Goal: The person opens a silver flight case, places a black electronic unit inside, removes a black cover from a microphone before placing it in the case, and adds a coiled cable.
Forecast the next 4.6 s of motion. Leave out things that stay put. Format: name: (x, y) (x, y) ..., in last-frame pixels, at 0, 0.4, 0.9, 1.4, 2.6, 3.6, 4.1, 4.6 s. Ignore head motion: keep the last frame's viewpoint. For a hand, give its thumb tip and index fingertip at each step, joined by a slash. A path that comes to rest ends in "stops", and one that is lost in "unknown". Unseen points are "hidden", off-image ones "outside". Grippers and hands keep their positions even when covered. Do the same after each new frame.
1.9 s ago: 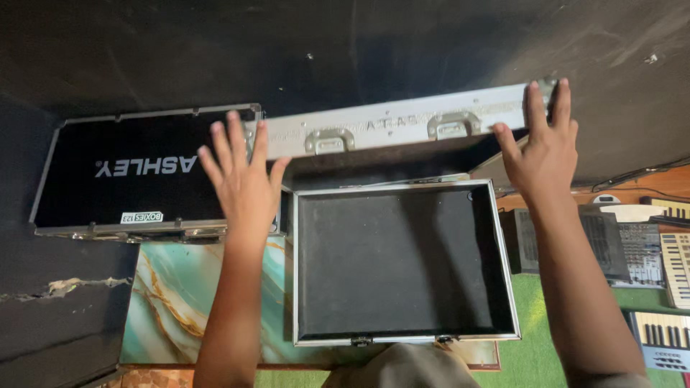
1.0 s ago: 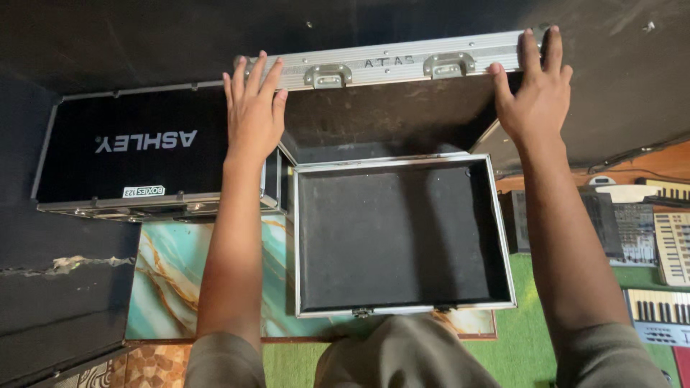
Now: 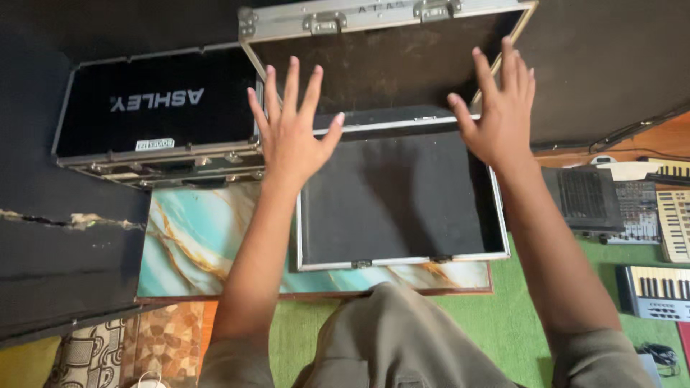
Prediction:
left hand: (339, 119)/(318, 68) (362, 219)/(346, 180) (352, 276)/(341, 252) (335, 270)/(334, 263) (346, 288)/(331, 263) (366, 288)/(344, 252) (346, 291)/(337, 311) (397, 342)/(382, 361)
right hand: (452, 100)/(478, 50) (431, 203)/(445, 165) (421, 265)/(428, 238) (428, 268)/(431, 261) (412, 286)/(427, 262) (411, 282)/(423, 251) (449, 316)/(443, 319) outside

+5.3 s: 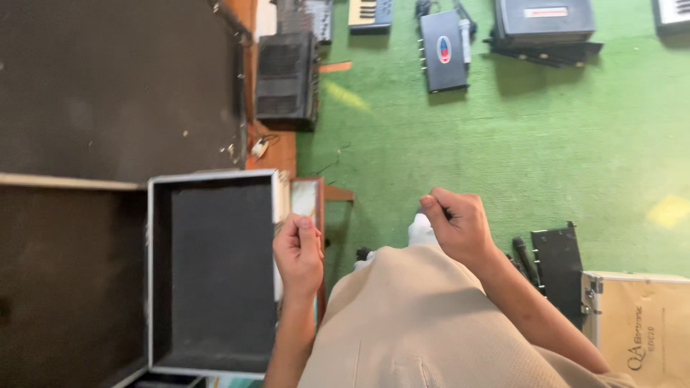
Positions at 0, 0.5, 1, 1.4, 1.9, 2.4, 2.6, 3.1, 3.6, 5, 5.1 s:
left hand: (306, 221)/(314, 237) (423, 124)/(422, 125) (449, 45)/(449, 51) (447, 33)/(449, 30) (444, 20)/(445, 8) (440, 1)/outside outside outside outside (461, 62)/(451, 63) (457, 67)/(446, 69)
right hand: (425, 198)/(442, 218) (549, 110)/(546, 108) (562, 58)/(564, 47) (555, 48)/(560, 28) (547, 38)/(553, 17) (536, 25)/(544, 1) (538, 15)/outside outside outside (510, 57)/(512, 56) (507, 58)/(510, 58)

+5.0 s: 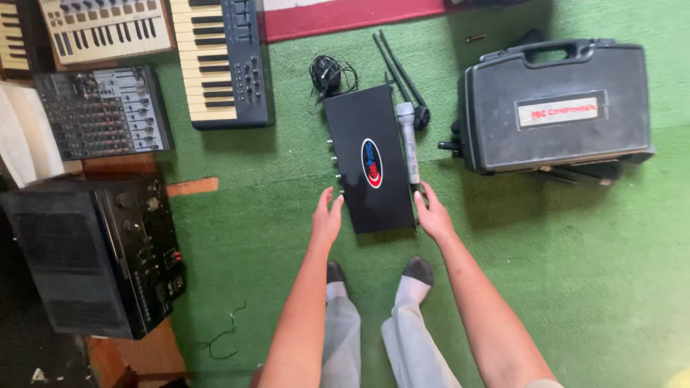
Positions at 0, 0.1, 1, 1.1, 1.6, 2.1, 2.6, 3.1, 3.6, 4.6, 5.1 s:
black electronic unit with oval logo: (370, 161) (370, 161) (371, 149) (374, 150) (370, 165) (389, 301) hidden hidden hidden hidden hidden
left hand: (340, 198)/(329, 188) (338, 198)/(325, 189) (354, 189)/(342, 188) (353, 184)/(344, 187) (345, 209)/(342, 207) (328, 371)/(321, 328) unknown
right hand: (416, 195)/(422, 182) (411, 193)/(420, 180) (401, 182)/(410, 189) (402, 179)/(407, 181) (412, 211)/(415, 212) (481, 350)/(469, 312) unknown

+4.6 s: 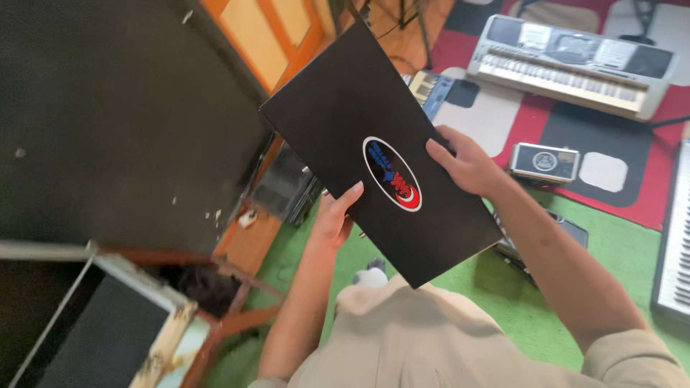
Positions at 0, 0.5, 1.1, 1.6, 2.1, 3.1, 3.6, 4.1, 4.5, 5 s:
black electronic unit with oval logo: (383, 162) (321, 178) (218, 235) (159, 294) (125, 316) (99, 370) (106, 380) (89, 363) (66, 331) (74, 299)
left hand: (359, 187)/(359, 171) (305, 211)/(298, 195) (224, 280)/(214, 266) (168, 340)/(172, 318) (162, 363)/(135, 364) outside outside outside outside (13, 378)/(2, 381)
right hand: (428, 145)/(423, 141) (353, 169)/(358, 128) (305, 215)/(330, 161) (248, 254)/(266, 204) (191, 236)/(191, 222) (133, 265)/(126, 249) (151, 277)/(152, 268) (136, 265)/(138, 251) (99, 239)/(100, 227) (100, 218)/(102, 210)

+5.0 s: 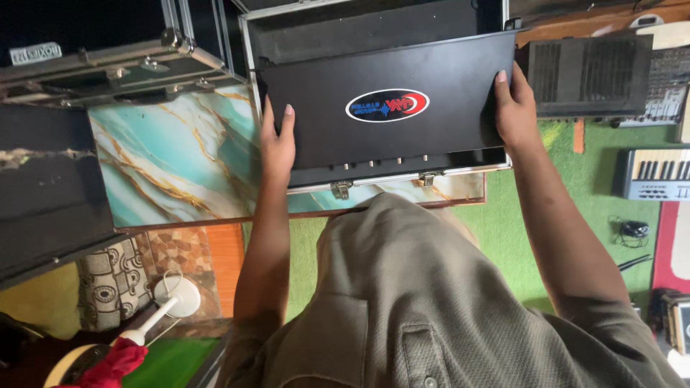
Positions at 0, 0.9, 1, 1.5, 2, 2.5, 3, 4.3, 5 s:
black electronic unit with oval logo: (387, 105) (390, 104) (390, 105) (392, 101) (388, 93) (386, 53) (384, 42) (387, 39) (338, 34)
left hand: (288, 107)/(271, 89) (305, 107)/(289, 95) (305, 107)/(290, 94) (331, 109)/(297, 79) (352, 158)/(348, 108) (351, 122)/(347, 72) (348, 112)/(341, 57) (339, 99)/(302, 56) (330, 115)/(305, 80)
right hand: (501, 72)/(500, 55) (483, 80)/(491, 69) (482, 80)/(494, 71) (461, 94)/(503, 61) (450, 143)/(451, 96) (449, 103)/(457, 60) (444, 95)/(461, 51) (447, 90)/(469, 45) (434, 103)/(463, 59)

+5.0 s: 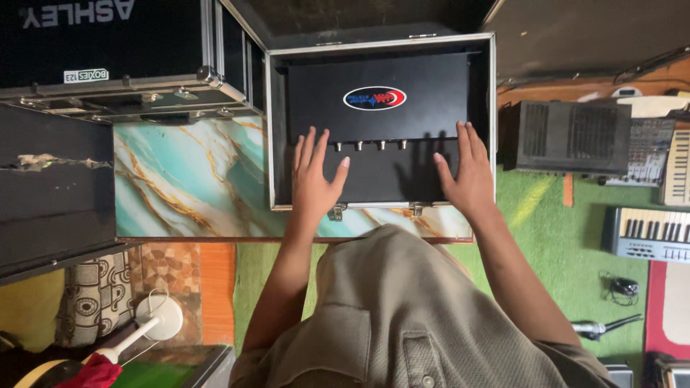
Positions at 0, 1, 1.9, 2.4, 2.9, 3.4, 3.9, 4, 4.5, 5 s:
left hand: (345, 163)/(325, 132) (282, 167)/(253, 94) outside outside outside outside outside outside outside outside
right hand: (437, 157)/(463, 122) (430, 178)/(483, 122) outside outside outside outside outside outside outside outside

